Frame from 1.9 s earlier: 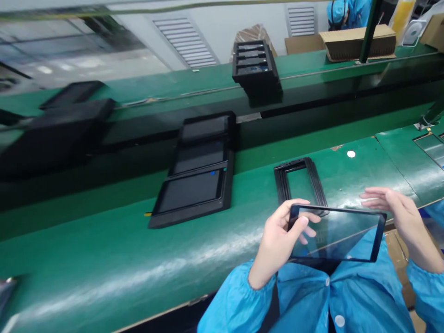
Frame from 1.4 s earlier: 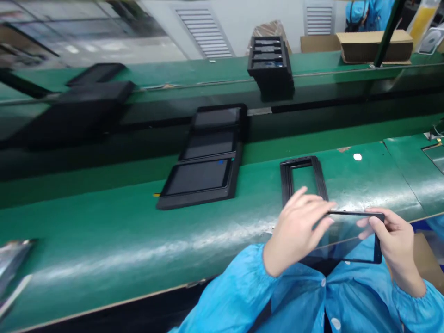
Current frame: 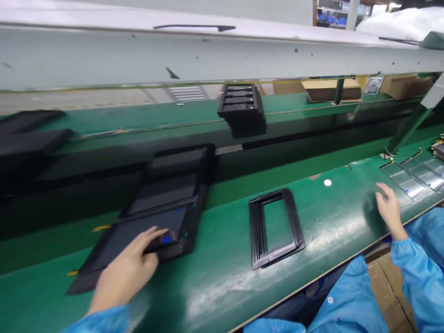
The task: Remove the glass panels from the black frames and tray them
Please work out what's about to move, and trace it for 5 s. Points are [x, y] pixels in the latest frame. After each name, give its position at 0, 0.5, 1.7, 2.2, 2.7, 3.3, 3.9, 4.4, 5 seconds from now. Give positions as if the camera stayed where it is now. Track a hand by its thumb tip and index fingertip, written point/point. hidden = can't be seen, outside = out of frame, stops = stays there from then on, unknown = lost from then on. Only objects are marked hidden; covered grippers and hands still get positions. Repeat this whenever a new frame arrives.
black-bordered glass panel: [409, 179] [383, 203] [319, 273] [310, 274] [305, 265] [302, 261] [307, 275] [303, 274] [298, 272]
thin black plastic frame: [276, 227] [276, 227] [301, 239] [317, 252] [322, 255] [319, 252] [318, 272] [317, 269] [308, 271]
left hand: [157, 248]/[172, 234] [248, 207]/[247, 203] [267, 243]/[269, 223] [279, 251]/[278, 229] [282, 249]/[282, 225] [281, 246]/[281, 223] [286, 256]/[288, 237] [294, 252]/[298, 237] [276, 251]/[265, 248]
right hand: [377, 191]/[376, 185] [376, 220]/[377, 206] [333, 255]/[335, 228] [336, 258]/[339, 228] [333, 257]/[339, 226] [331, 254]/[335, 227] [333, 228]/[331, 224] [328, 236]/[320, 241] [344, 230]/[341, 248]

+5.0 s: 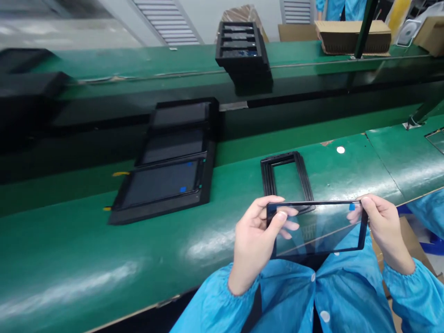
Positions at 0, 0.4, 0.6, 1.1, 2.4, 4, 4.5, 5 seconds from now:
black-bordered glass panel: [317, 228] [319, 227] [325, 231] [325, 238] [323, 230] [175, 149] [171, 147] [171, 147]
thin black plastic frame: [317, 228] [319, 227] [325, 231] [325, 238] [323, 230] [175, 149] [171, 147] [171, 147]
black-bordered glass panel: hidden hidden hidden hidden hidden hidden outside [422, 160]
left hand: [289, 207]/[277, 203] [286, 206]/[282, 201] [310, 212]/[317, 204] [325, 213]/[337, 207] [300, 206]/[298, 203] [164, 160]/[175, 154] [270, 163]/[264, 161] [274, 159]/[263, 156]
right hand: [362, 195]/[354, 212] [359, 202]/[352, 197] [350, 210]/[346, 206] [343, 215]/[331, 196] [370, 203]/[359, 199] [355, 201]/[356, 191] [394, 162]/[390, 158] [407, 169]/[413, 161]

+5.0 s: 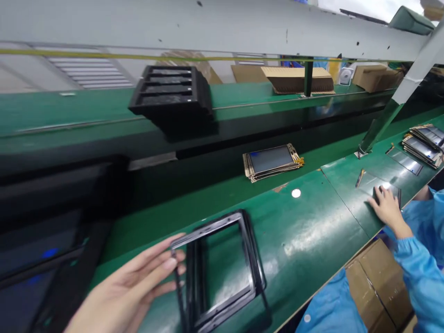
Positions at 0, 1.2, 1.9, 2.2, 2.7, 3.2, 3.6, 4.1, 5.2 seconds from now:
black-bordered glass panel: [379, 189] outside outside outside outside outside outside outside outside
thin black plastic frame: [214, 273] [279, 306] [275, 307] [290, 301] [291, 306] [291, 303] outside outside outside
left hand: [188, 256]/[181, 244] [234, 322]/[243, 276] [227, 331]/[234, 289] [236, 328]/[240, 286] [230, 326]/[241, 275] [233, 318]/[243, 272] outside/[247, 299] outside/[277, 293] [263, 331]/[278, 306]
right hand: [370, 198]/[375, 187] [306, 301]/[315, 262] [309, 306]/[316, 266] [309, 304]/[317, 263] [304, 309]/[313, 264] [305, 305]/[310, 266] [303, 287]/[297, 272] [275, 326]/[268, 306] [300, 310]/[295, 300]

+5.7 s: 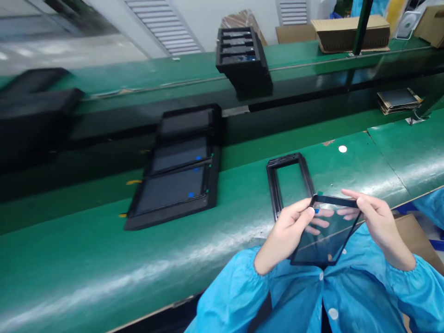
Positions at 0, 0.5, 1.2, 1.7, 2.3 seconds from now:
black-bordered glass panel: [326, 230] [331, 237] [331, 223] [325, 232] [170, 130]
thin black plastic frame: [326, 230] [331, 237] [331, 223] [325, 232] [170, 130]
left hand: [319, 206]/[328, 204] [314, 209]/[322, 206] [302, 206]/[300, 196] [311, 209]/[316, 197] [176, 138]/[179, 130]
right hand: [355, 195]/[339, 192] [361, 194]/[347, 208] [367, 201]/[361, 194] [345, 205]/[346, 199] [328, 192]/[327, 181]

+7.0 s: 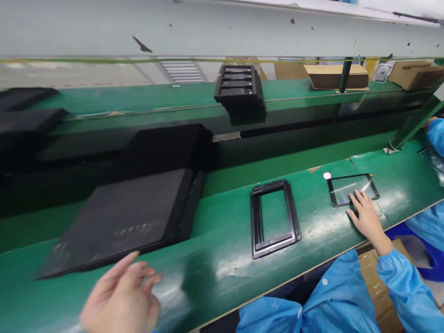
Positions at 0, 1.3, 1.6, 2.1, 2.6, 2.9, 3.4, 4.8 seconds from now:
black-bordered glass panel: [352, 189] [302, 275] [272, 282] [248, 306] [262, 277] [260, 279] [260, 291] [235, 298]
thin black plastic frame: [274, 217] [305, 274] [279, 281] [260, 302] [271, 275] [270, 277] [271, 289] [248, 296]
left hand: [157, 253]/[142, 260] [272, 254]/[284, 253] [242, 258]/[258, 251] [216, 275]/[243, 260] [199, 266]/[231, 250] [198, 268]/[230, 253] [203, 276]/[230, 261] [207, 272]/[216, 243]
right hand: [350, 210]/[348, 197] [323, 279]/[334, 240] [297, 286]/[307, 242] [278, 305]/[262, 271] [310, 248]/[311, 231] [312, 249]/[314, 233] [317, 253]/[317, 232] [296, 253]/[296, 244]

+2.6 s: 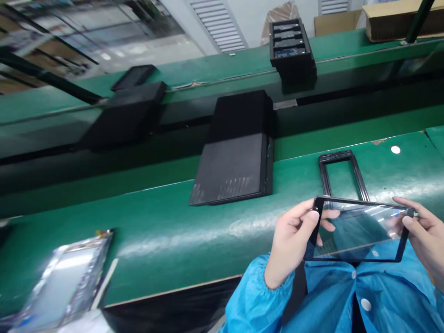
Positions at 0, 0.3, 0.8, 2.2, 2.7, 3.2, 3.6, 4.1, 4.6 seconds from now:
black-bordered glass panel: [359, 229] [361, 230] [365, 240] [357, 242] [360, 231] [364, 227] [367, 226] [364, 226] [359, 217]
thin black plastic frame: [359, 229] [361, 231] [365, 241] [354, 242] [358, 231] [360, 227] [361, 227] [359, 227] [357, 218]
left hand: [319, 209]/[328, 202] [322, 210]/[330, 204] [327, 217]/[336, 210] [330, 215]/[343, 191] [353, 212]/[355, 211] [350, 209]/[348, 200] [347, 206]/[343, 197] [350, 208]/[350, 202] [323, 201]/[320, 197]
right hand: [402, 214]/[393, 199] [404, 215]/[398, 201] [411, 220]/[404, 200] [399, 216]/[395, 207] [384, 213]/[378, 205] [394, 200]/[382, 182] [391, 203]/[378, 201] [375, 211]/[367, 200] [394, 202]/[391, 194]

